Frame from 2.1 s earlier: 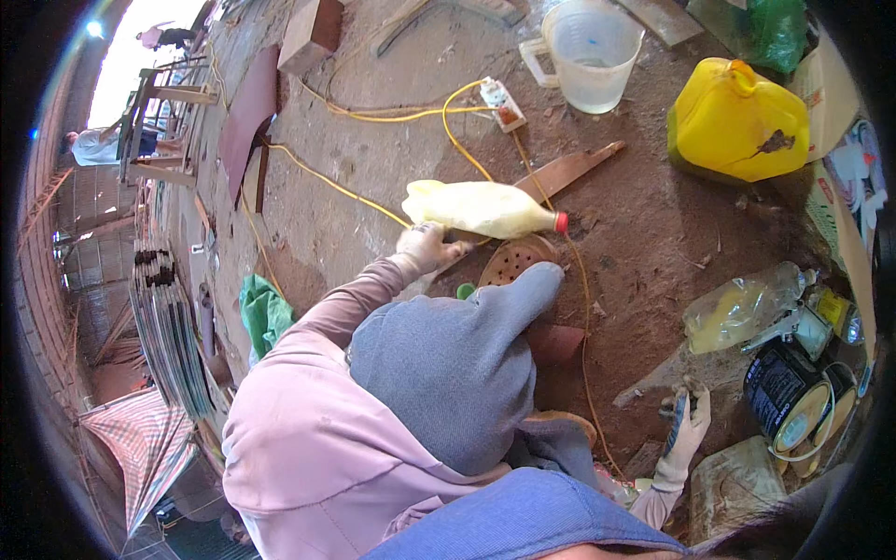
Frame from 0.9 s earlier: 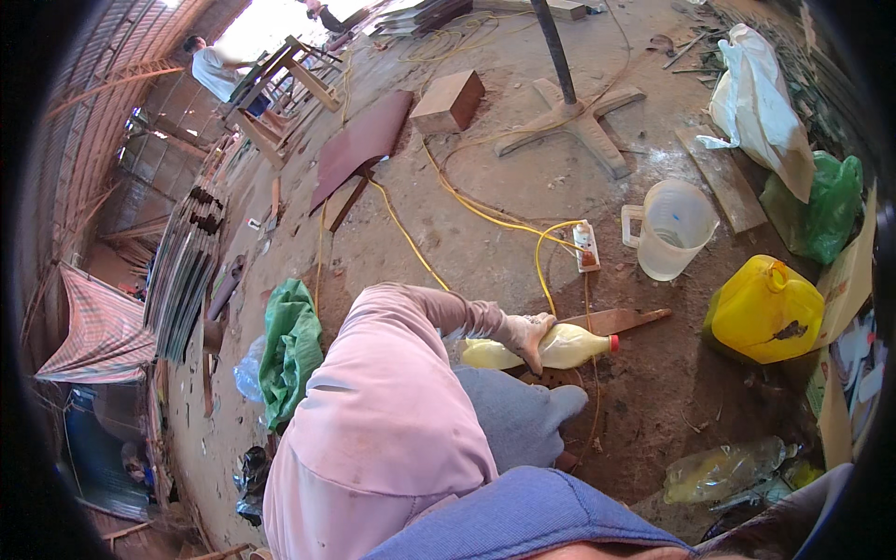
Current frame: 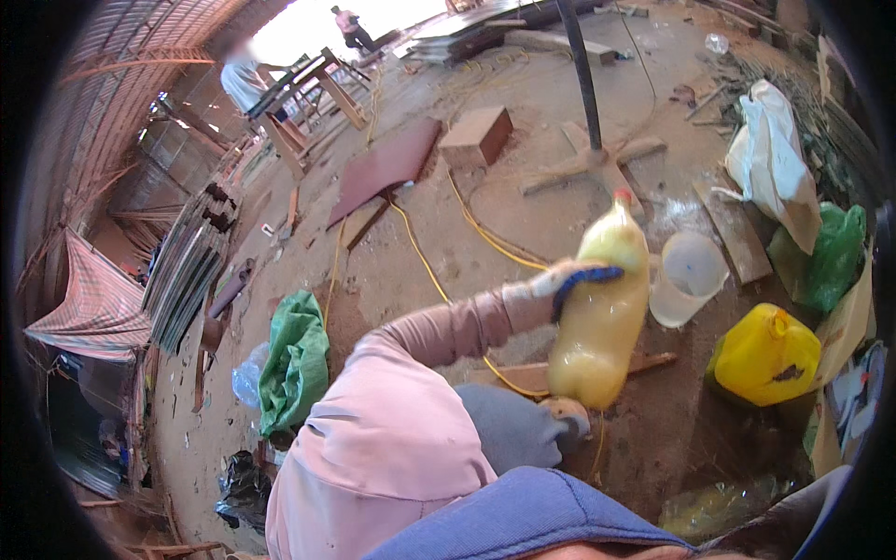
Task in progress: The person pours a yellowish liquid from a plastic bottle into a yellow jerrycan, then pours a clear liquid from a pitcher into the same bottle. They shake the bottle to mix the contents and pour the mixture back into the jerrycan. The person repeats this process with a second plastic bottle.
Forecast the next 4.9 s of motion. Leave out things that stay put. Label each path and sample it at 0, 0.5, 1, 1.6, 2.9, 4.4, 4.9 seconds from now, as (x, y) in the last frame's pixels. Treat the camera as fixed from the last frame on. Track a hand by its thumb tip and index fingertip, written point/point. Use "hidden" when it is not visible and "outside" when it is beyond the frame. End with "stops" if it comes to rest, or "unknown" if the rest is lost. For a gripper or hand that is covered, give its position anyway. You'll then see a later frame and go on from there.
plastic bottle with cloudy yellow liquid: (602, 305) (594, 293) (581, 248) (586, 251) (633, 337) (641, 377) (693, 310)
red bottle cap: (623, 196) (595, 188) (574, 149) (586, 152) (729, 268) (757, 322) (762, 207)
left hand: (612, 260)/(620, 263) (604, 257)/(610, 256) (599, 220)/(594, 220) (606, 229)/(602, 228) (676, 314)/(679, 296) (686, 368)/(699, 340) (722, 302)/(720, 282)
right hand: (596, 542)/(601, 536) (575, 531)/(584, 523) (557, 542)/(568, 532) (585, 526)/(599, 514) (561, 543)/(581, 533) (558, 547)/(578, 534) (548, 546)/(570, 535)

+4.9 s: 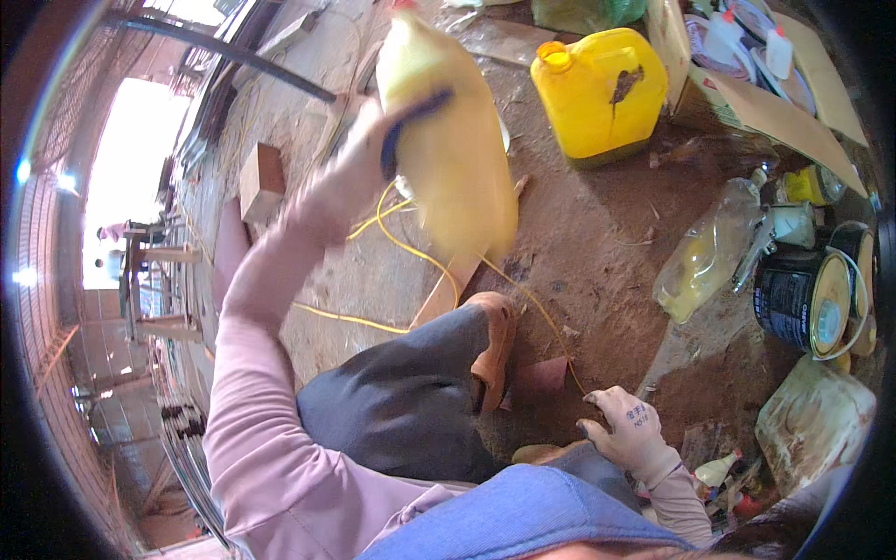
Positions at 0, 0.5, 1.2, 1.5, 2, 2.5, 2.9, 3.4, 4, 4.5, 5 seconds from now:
plastic bottle with cloudy yellow liquid: (445, 140) (439, 83) outside (486, 55) (449, 66) (488, 183) (534, 234) (504, 143) (569, 231) (590, 324) (547, 358)
red bottle cap: (405, 4) hidden hidden hidden outside (512, 16) (599, 110) (445, 9) (635, 105) (670, 342) hidden
left hand: (451, 107)/(456, 91) (373, 30)/(405, 16) outside (399, 1)/outside (434, 29)/(447, 21) (487, 101)/(496, 94) (549, 247)/(551, 181) (499, 102)/(506, 88) (575, 250)/(574, 191) (563, 348)/(597, 289) (506, 356)/(570, 341)
right hand: (583, 425)/(591, 400) (583, 418)/(593, 392) (588, 419)/(600, 394) (594, 422)/(606, 397) (592, 427)/(604, 403) (591, 437)/(603, 413) (652, 362)/(671, 342) (674, 358)/(687, 333) (706, 320)/(721, 307) (641, 334)/(671, 346) (573, 409)/(607, 400)

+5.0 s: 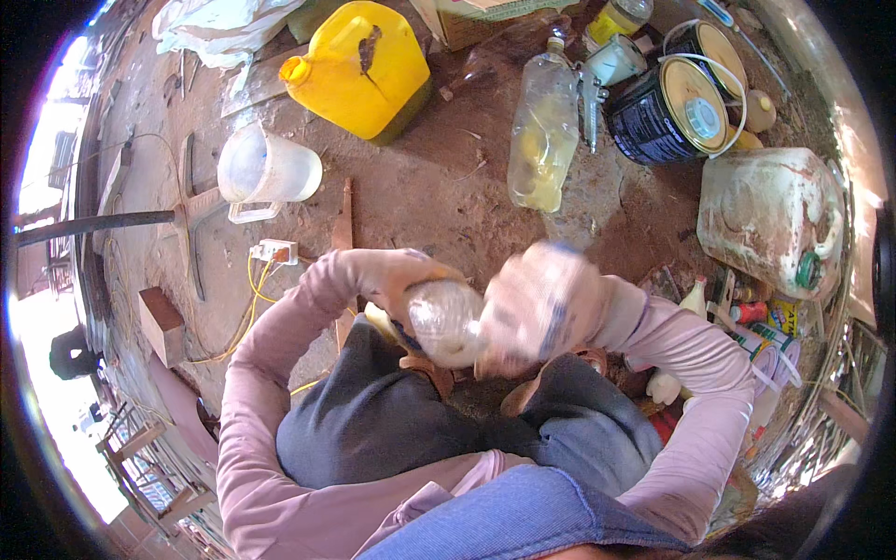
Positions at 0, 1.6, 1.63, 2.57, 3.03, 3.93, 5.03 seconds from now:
plastic bottle with cloudy yellow liquid: (440, 319) (449, 257) (448, 255) (318, 208) (249, 172) (232, 165) (226, 164)
red bottle cap: hidden (516, 224) (513, 226) (537, 131) (587, 173) (587, 190) (585, 200)
left hand: (412, 339)/(461, 291) (455, 287)/(448, 210) (453, 286)/(445, 208) (340, 240)/(294, 159) (263, 190)/(232, 128) (240, 182)/(221, 122) (233, 182)/(219, 114)
right hand: (483, 349)/(508, 322) (536, 235)/(508, 213) (535, 233)/(505, 212) (554, 143)/(508, 105) (590, 183)/(567, 148) (590, 202)/(571, 170) (586, 213)/(569, 183)

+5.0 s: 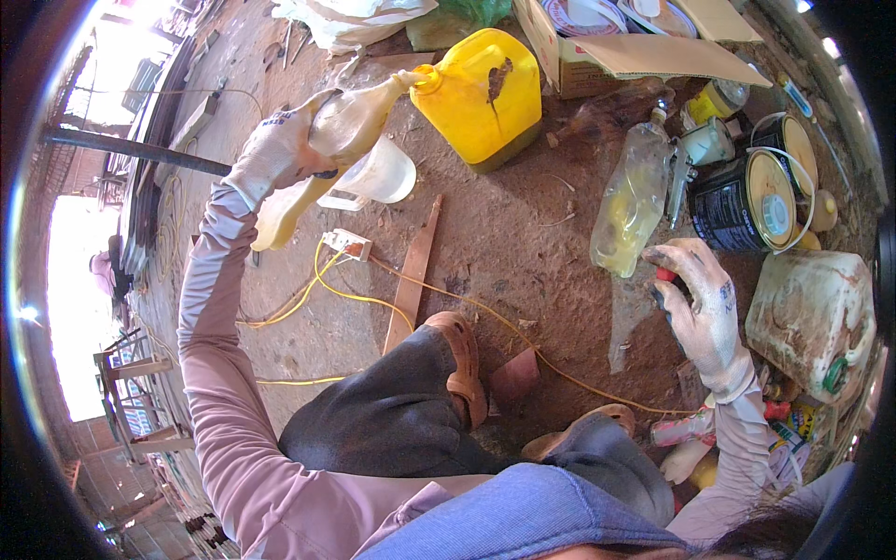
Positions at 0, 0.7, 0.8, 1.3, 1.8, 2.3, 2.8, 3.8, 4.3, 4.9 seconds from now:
plastic bottle with cloudy yellow liquid: (328, 147) (327, 146) (328, 145) (326, 145) (324, 143) (323, 144) (322, 142) (321, 135) (321, 128) (317, 117)
left hand: (331, 167)/(331, 96) (331, 164)/(325, 99) (331, 163)/(327, 97) (328, 162)/(325, 98) (327, 164)/(327, 95) (325, 163)/(329, 92) (328, 160)/(328, 92) (318, 155)/(329, 81) (312, 152)/(328, 78) (312, 144)/(328, 73)

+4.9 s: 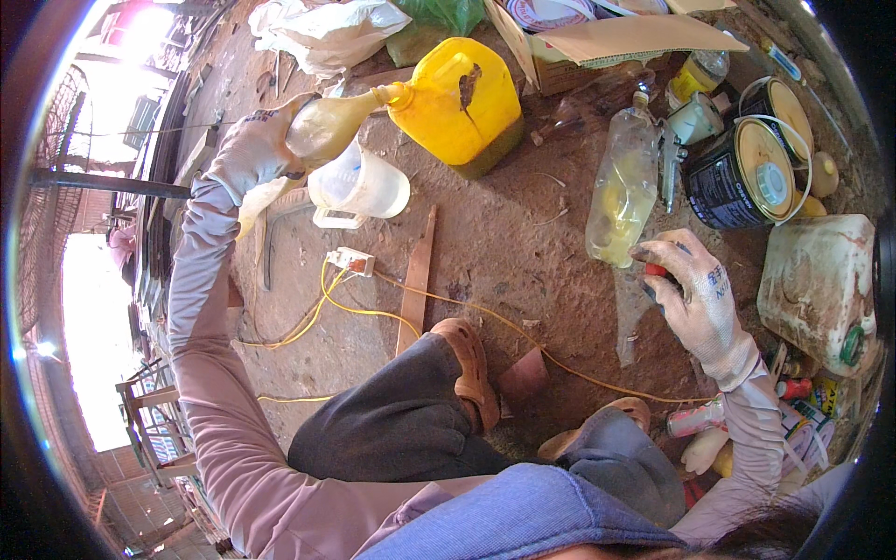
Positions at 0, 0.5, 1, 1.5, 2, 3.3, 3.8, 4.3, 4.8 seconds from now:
plastic bottle with cloudy yellow liquid: (304, 144) (314, 162) (316, 163) (310, 160) (306, 159) (303, 156) (301, 153) (299, 146) (284, 137)
left hand: (301, 170)/(309, 101) (317, 183)/(307, 125) (326, 180)/(311, 126) (313, 180)/(307, 114) (311, 181)/(303, 113) (303, 178)/(308, 104) (300, 178)/(308, 104) (291, 169)/(308, 98) (278, 159)/(309, 86)

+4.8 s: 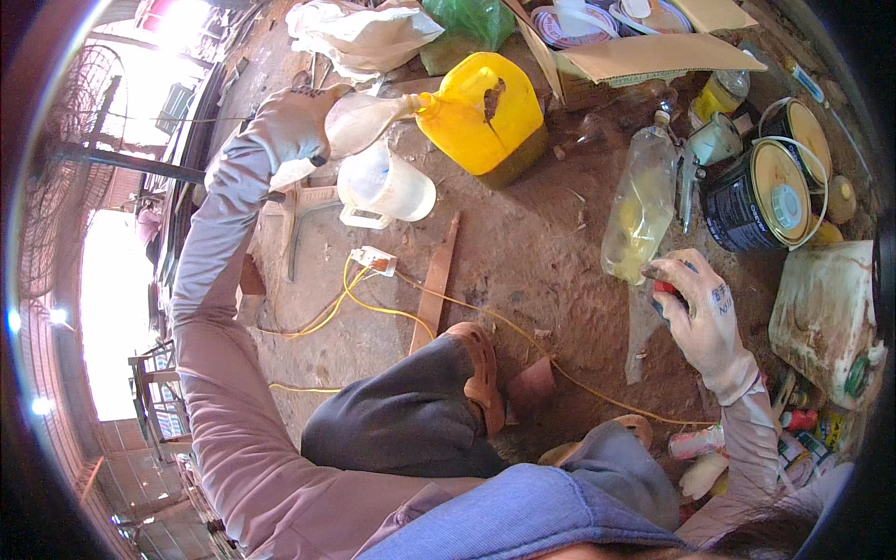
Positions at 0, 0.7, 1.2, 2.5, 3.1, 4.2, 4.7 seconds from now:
plastic bottle with cloudy yellow liquid: (319, 134) (355, 21) (346, 28) (319, 64) (315, 67) (316, 103) (348, 49)
red bottle cap: (664, 287) (691, 306) (692, 312) (681, 315) (670, 314) stops
left hand: (312, 155)/(345, 88) (449, 29)/(471, 20) (415, 35)/(426, 24) (384, 54)/(397, 35) (370, 70)/(384, 53) (322, 110)/(343, 62) (393, 67)/(422, 57)
right hand: (663, 296)/(655, 269) (690, 317)/(686, 288) (689, 321)/(687, 293) (683, 324)/(673, 297) (670, 323)/(660, 297) (665, 320)/(650, 296) (666, 322)/(652, 298)

